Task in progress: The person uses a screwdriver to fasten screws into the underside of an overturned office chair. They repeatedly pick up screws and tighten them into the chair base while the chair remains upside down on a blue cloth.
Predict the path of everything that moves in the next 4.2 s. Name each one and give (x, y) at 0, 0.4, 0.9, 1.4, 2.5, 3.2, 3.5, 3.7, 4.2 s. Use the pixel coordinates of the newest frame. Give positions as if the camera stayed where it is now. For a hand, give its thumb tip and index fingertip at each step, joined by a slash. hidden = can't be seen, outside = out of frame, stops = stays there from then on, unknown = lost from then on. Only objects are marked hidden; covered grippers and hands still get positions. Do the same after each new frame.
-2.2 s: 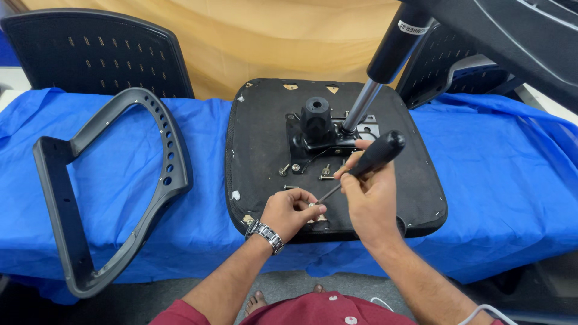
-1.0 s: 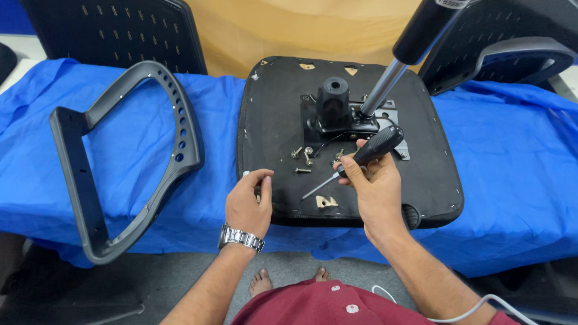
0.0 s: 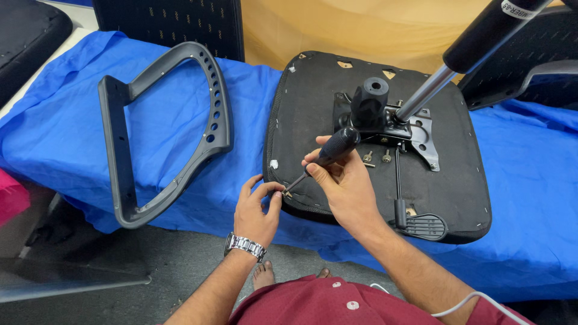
black-handled screwdriver: (326, 156) (302, 154) (297, 156) (288, 156) (293, 157) (300, 158) (307, 151) (301, 154) (293, 154)
left hand: (278, 194)/(280, 189) (290, 196)/(285, 188) (290, 197)/(286, 188) (289, 203)/(286, 192) stops
right hand: (308, 166)/(317, 141) (292, 169)/(290, 143) (286, 175)/(289, 147) (282, 177)/(287, 149) (284, 177)/(292, 156) (276, 174)/(294, 159) (289, 164)/(296, 137) (278, 174)/(296, 154) (277, 174)/(289, 159)

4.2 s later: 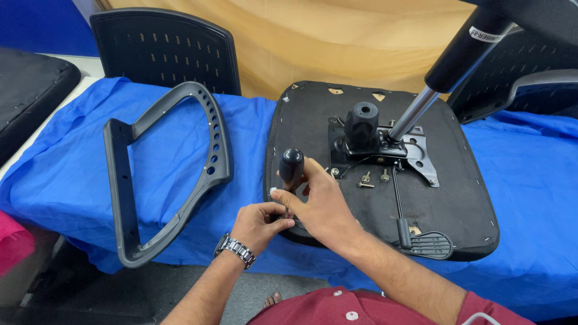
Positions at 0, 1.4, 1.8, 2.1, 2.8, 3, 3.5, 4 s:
black-handled screwdriver: (291, 174) (296, 176) (285, 175) (287, 178) (281, 172) (265, 176) (238, 207) (281, 181)
left hand: (292, 222)/(290, 212) (293, 226)/(286, 217) (293, 227)/(286, 219) (294, 227)/(286, 217) (293, 225)/(291, 217) (295, 227)/(284, 221) (290, 231)/(292, 217) (290, 231)/(285, 224)
right hand: (277, 194)/(287, 179) (276, 194)/(287, 171) (275, 196)/(280, 175) (277, 198)/(286, 180) (276, 191)/(280, 167) (272, 195)/(282, 174) (253, 235)/(239, 193) (277, 199)/(282, 172)

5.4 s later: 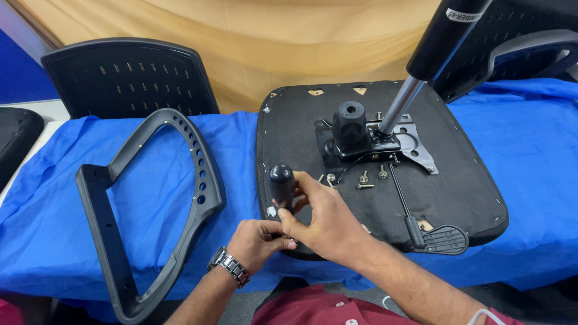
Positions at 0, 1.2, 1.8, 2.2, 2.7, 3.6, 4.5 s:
black-handled screwdriver: (284, 193) (285, 190) (279, 198) (287, 191) (291, 188) (273, 202) (282, 198)
left hand: (295, 245)/(292, 234) (296, 246)/(291, 238) (299, 242)/(293, 239) (299, 244)/(296, 236) (297, 245)/(295, 237) (301, 250)/(289, 245) (296, 245)/(296, 237)
right hand: (279, 213)/(279, 184) (274, 221)/(289, 195) (275, 221)/(276, 195) (275, 214)/(289, 191) (276, 213)/(291, 191) (273, 225)/(275, 186) (276, 220)/(277, 185)

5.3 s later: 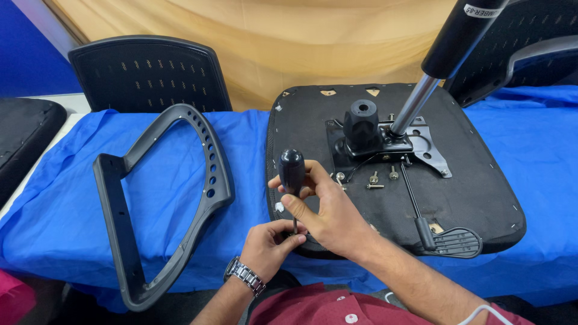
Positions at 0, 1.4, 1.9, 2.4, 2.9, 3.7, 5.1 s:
black-handled screwdriver: (293, 180) (283, 183) (280, 184) (279, 185) (289, 187) (277, 205) (306, 175)
left hand: (303, 237)/(305, 229) (303, 239)/(298, 236) (304, 239)/(299, 237) (304, 238)/(301, 234) (303, 239)/(301, 231) (294, 239)/(293, 235) (297, 235)/(300, 225)
right hand: (285, 200)/(286, 179) (278, 206)/(280, 171) (277, 205)/(275, 177) (280, 206)/(275, 176) (283, 206)/(281, 180) (267, 230)/(278, 197) (294, 191)/(291, 166)

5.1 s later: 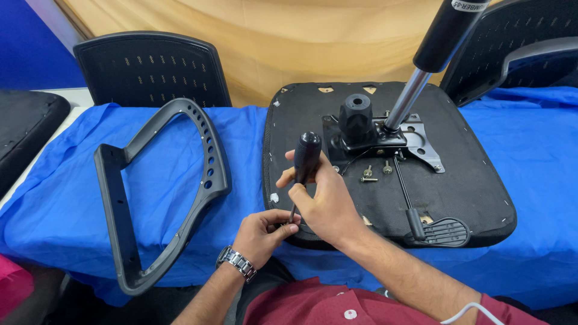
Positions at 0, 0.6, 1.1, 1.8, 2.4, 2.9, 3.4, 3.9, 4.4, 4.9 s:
black-handled screwdriver: (303, 167) (289, 167) (292, 170) (282, 170) (285, 166) (287, 167) (294, 166) (290, 167) stops
right hand: (291, 182)/(289, 158) (276, 191)/(280, 169) (274, 193)/(281, 172) (274, 192)/(278, 170) (280, 185)/(283, 166) (280, 186)/(284, 159) (285, 184)/(291, 162) (280, 188)/(284, 163) (281, 185)/(286, 162) (281, 188)/(284, 157)

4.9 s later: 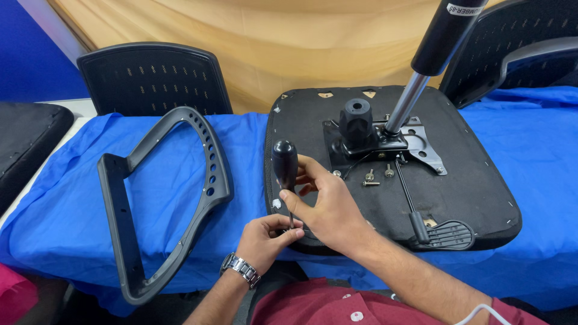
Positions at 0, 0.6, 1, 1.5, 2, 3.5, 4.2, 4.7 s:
black-handled screwdriver: (286, 173) (296, 172) (284, 177) (314, 181) (287, 185) (298, 176) (308, 170) (304, 169)
right hand: (282, 194)/(283, 163) (291, 190)/(290, 167) (278, 198)/(284, 166) (281, 196)/(297, 177) (276, 206)/(285, 186) (284, 197)/(293, 177) (299, 189)/(301, 160) (293, 189)/(296, 164)

